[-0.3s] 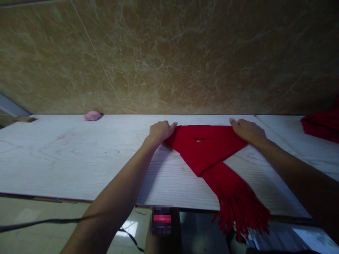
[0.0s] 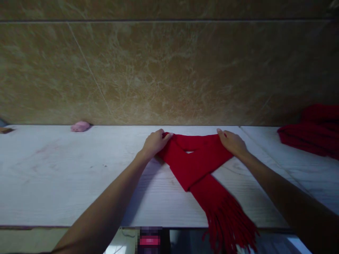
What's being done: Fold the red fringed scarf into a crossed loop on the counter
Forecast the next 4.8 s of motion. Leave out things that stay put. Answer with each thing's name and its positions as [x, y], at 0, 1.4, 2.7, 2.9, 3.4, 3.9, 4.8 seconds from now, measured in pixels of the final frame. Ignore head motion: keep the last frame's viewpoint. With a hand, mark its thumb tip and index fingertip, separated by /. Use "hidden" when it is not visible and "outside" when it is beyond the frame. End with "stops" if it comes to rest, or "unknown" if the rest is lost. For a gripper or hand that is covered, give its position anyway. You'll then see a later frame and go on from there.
red fringed scarf: [200, 172] [200, 170] [199, 168] [198, 165] [198, 165] [197, 165] [201, 169]
left hand: [172, 134]/[165, 139] [189, 146]/[189, 146] [171, 133]/[166, 138] [168, 133]/[163, 140] [190, 147]/[190, 138] [221, 224]/[232, 213] [185, 165]/[197, 161]
right hand: [218, 130]/[219, 140] [202, 137]/[206, 149] [210, 134]/[215, 147] [209, 136]/[215, 148] [205, 142]/[202, 135] [204, 142]/[200, 134] [199, 144]/[193, 137]

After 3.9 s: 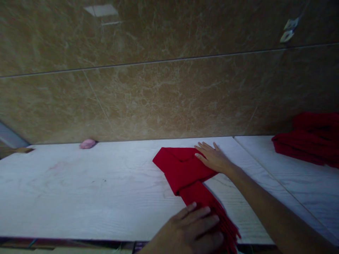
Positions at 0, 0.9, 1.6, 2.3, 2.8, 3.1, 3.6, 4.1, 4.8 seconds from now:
red fringed scarf: [190, 178] [192, 182] [195, 176] [192, 179] [191, 178] [190, 179] [191, 183] [190, 186] [190, 190]
left hand: [203, 238]/[215, 226] [170, 179]/[182, 174] [178, 162]/[180, 154] [173, 158]/[177, 153] [172, 169]/[174, 169] [173, 168]/[174, 169] [172, 165]/[173, 166] [193, 159]/[194, 163] [196, 168]/[191, 169]
right hand: [195, 154]/[192, 147] [188, 157]/[184, 151] [174, 198]/[171, 195] [185, 200]/[185, 203] [178, 190]/[178, 194] [174, 194]/[176, 201] [197, 199]/[196, 203] [194, 194]/[196, 190] [189, 218]/[187, 211]

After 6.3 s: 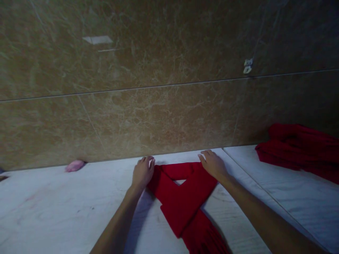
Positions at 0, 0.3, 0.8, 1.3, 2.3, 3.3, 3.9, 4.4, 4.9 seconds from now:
left hand: [155, 161]/[155, 161] [171, 177]/[172, 167] [143, 162]/[148, 161] [158, 166]/[155, 170] [156, 164]/[152, 172] [155, 165]/[153, 169] [171, 179]/[174, 171] [169, 176]/[173, 168] [185, 185]/[182, 170]
right hand: [199, 157]/[199, 156] [191, 170]/[188, 163] [213, 154]/[208, 153] [202, 159]/[206, 166] [201, 160]/[207, 167] [206, 157]/[210, 166] [192, 171]/[191, 163] [206, 157]/[200, 154] [184, 177]/[182, 166]

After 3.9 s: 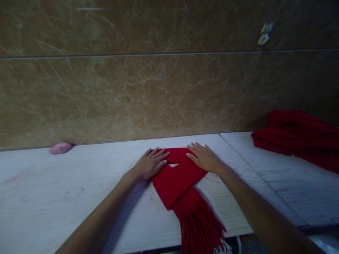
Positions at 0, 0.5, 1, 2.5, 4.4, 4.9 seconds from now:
red fringed scarf: [180, 183] [182, 183] [182, 184] [187, 185] [189, 185] [191, 184]
left hand: [166, 161]/[169, 154] [164, 158]/[168, 151] [180, 167]/[177, 153] [187, 165]/[177, 150] [187, 168]/[177, 151] [188, 169]/[178, 151]
right hand: [187, 154]/[187, 147] [204, 140]/[197, 138] [180, 159]/[178, 149] [185, 149]/[197, 156] unknown

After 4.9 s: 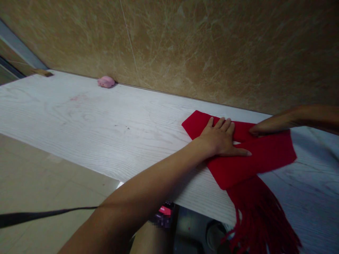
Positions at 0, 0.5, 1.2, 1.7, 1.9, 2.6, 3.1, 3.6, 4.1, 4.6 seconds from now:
red fringed scarf: [239, 168] [239, 168] [237, 169] [233, 167] [233, 166] [230, 167] [229, 163] stops

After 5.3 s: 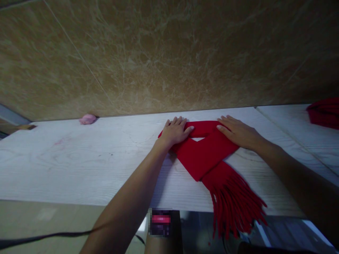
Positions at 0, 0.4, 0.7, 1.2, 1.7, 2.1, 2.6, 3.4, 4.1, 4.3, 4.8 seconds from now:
left hand: [193, 127]/[186, 120] [194, 127]/[187, 120] [193, 127]/[187, 120] [193, 127]/[187, 120] [193, 126]/[187, 118] [194, 128]/[188, 120] [193, 127]/[188, 119] [161, 113]/[160, 120] [158, 115]/[158, 120] unknown
right hand: [217, 127]/[215, 121] [220, 125]/[216, 120] [219, 125]/[216, 121] [220, 125]/[217, 121] [221, 123]/[217, 119] [217, 128]/[217, 121] [219, 126]/[217, 119] [250, 112]/[261, 124] [248, 116]/[263, 123] [247, 118]/[261, 122] [245, 119]/[259, 123]

